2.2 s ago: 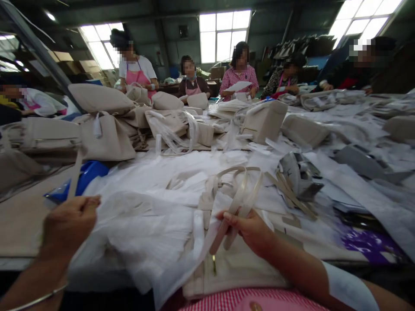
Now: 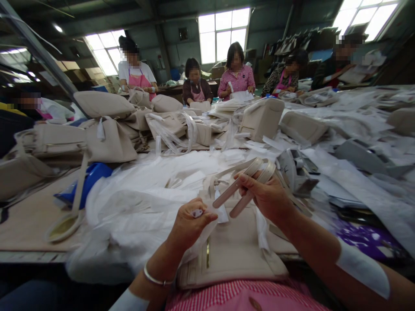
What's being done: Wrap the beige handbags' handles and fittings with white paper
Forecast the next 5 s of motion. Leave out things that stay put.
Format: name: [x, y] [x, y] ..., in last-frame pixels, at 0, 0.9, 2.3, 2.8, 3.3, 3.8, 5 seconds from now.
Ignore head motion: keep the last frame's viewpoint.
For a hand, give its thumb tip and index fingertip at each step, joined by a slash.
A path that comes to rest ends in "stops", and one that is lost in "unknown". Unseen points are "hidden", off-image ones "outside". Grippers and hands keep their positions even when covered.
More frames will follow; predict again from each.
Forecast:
beige handbag with long straps: [232, 242] [232, 241] [239, 228] [231, 248] [232, 240] [230, 237] [228, 234]
white paper sleeve: [198, 226] [197, 225] hidden [179, 210] [183, 216] [192, 234] [195, 234]
right hand: [241, 175]/[237, 178] [232, 184]/[232, 191] [220, 186]/[225, 195] [219, 188]/[203, 205] [238, 170]/[219, 185] [241, 166]/[232, 194] [227, 180]/[235, 193]

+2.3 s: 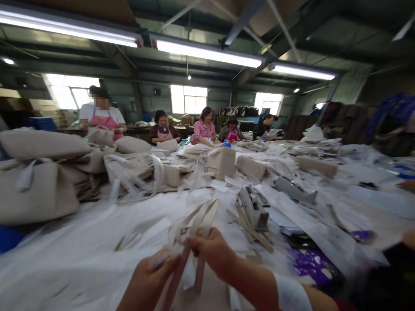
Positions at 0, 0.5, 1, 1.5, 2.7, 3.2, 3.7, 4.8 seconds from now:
beige handbag with long straps: [207, 289] outside outside [198, 306] [195, 303] [195, 304] [195, 303] [196, 299]
white paper sleeve: hidden [135, 285] [138, 293] outside outside outside outside outside
right hand: [186, 237]/[192, 247] [185, 240]/[167, 267] [204, 215]/[186, 235] [205, 211]/[200, 244] [194, 228]/[203, 242] [192, 229]/[201, 242] [190, 235]/[196, 246] [191, 233]/[197, 244]

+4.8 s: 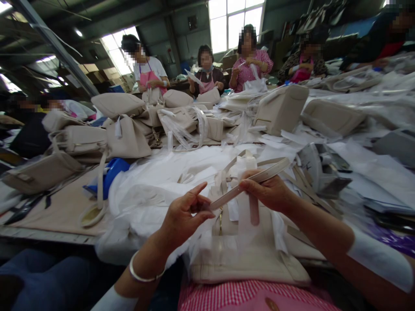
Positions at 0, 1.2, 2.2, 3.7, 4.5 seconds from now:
beige handbag with long straps: [244, 233] [246, 246] [246, 258] [248, 248] [234, 260]
white paper sleeve: [207, 232] [216, 235] [214, 237] [188, 224] [144, 270]
left hand: [213, 216]/[207, 184] [227, 208]/[215, 188] [215, 211]/[217, 216] [191, 201]/[192, 197] [157, 232]/[156, 245]
right hand: [240, 182]/[245, 192] [225, 200]/[215, 202] [227, 215]/[212, 194] [247, 146]/[220, 152] [196, 200]/[170, 198]

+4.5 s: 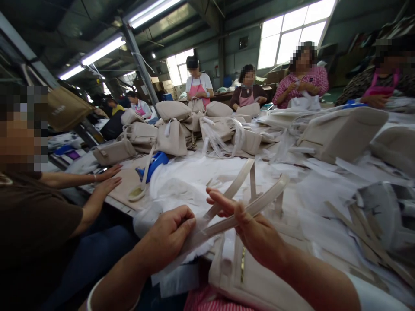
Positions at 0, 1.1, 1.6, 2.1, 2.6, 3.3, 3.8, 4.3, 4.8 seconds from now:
beige handbag with long straps: [272, 275] [260, 278] [254, 277] [256, 277] [265, 276] [272, 275] [269, 271] [268, 275] [267, 267]
white paper sleeve: [183, 249] [183, 258] [189, 248] [200, 254] [207, 252] [215, 255] [209, 259] [203, 258] [202, 255]
left hand: [196, 221]/[193, 232] [192, 230]/[191, 240] [202, 216]/[202, 224] [212, 221]/[212, 231] [213, 223]/[211, 227] [217, 235]/[220, 229] [218, 242]/[217, 244] [210, 236]/[208, 241] [208, 233]/[211, 240]
right hand: [240, 203]/[215, 195] [212, 223]/[193, 210] [237, 206]/[220, 191] [228, 205]/[211, 192] [221, 225]/[214, 209] [225, 231]/[228, 230] [236, 205]/[238, 218] [216, 233]/[226, 253] [230, 202]/[237, 211]

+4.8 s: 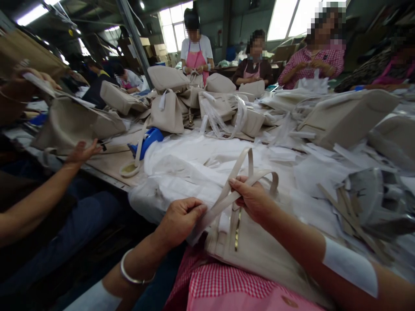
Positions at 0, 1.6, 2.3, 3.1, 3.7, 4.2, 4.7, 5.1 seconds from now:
beige handbag with long straps: [263, 238] [255, 244] [261, 247] [254, 235] [270, 245] [272, 239] [267, 238] [268, 240]
white paper sleeve: [200, 226] [196, 214] [207, 228] [240, 196] [238, 200] [235, 195] stops
left hand: [206, 207]/[209, 214] [212, 187]/[211, 193] [209, 212]/[203, 223] [239, 186]/[240, 193] [247, 177]/[243, 185] [244, 179]/[239, 188] [247, 177]/[242, 184] [252, 178]/[245, 186]
right hand: [230, 179]/[236, 188] [216, 189]/[208, 188] [227, 185]/[213, 190] [247, 180]/[238, 180] [258, 181]/[252, 190] [249, 168]/[242, 166] [260, 172]/[258, 178] [261, 176]/[254, 169]

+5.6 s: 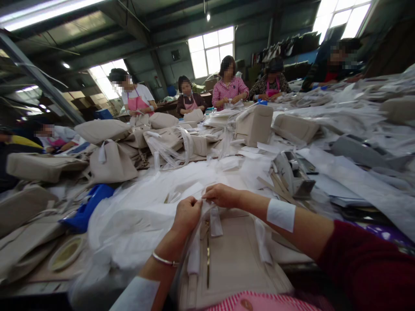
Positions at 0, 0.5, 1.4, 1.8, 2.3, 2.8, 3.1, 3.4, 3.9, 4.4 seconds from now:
beige handbag with long straps: [233, 257] [230, 269] [227, 264] [228, 262] [229, 261] [225, 267] [224, 266] [225, 275] [227, 267] [231, 266]
white paper sleeve: [196, 225] [183, 249] [189, 249] [180, 247] [192, 248] [186, 249] [189, 248] [191, 246] [195, 233] [198, 228]
left hand: [202, 201]/[200, 210] [207, 200]/[203, 208] [198, 240]/[199, 253] [167, 282]/[171, 279] [183, 295]/[180, 279] [196, 264]/[199, 275] [196, 254]/[201, 274] [200, 234]/[204, 245] [204, 235]/[205, 252] [206, 231]/[204, 244]
right hand: [210, 202]/[207, 206] [190, 224]/[193, 227] [193, 210]/[196, 209] [202, 195]/[202, 194] [203, 194]/[204, 191] [188, 212]/[187, 211] [190, 208]/[192, 207] [186, 226]/[186, 226] [190, 210]/[194, 208] [196, 203]/[196, 209]

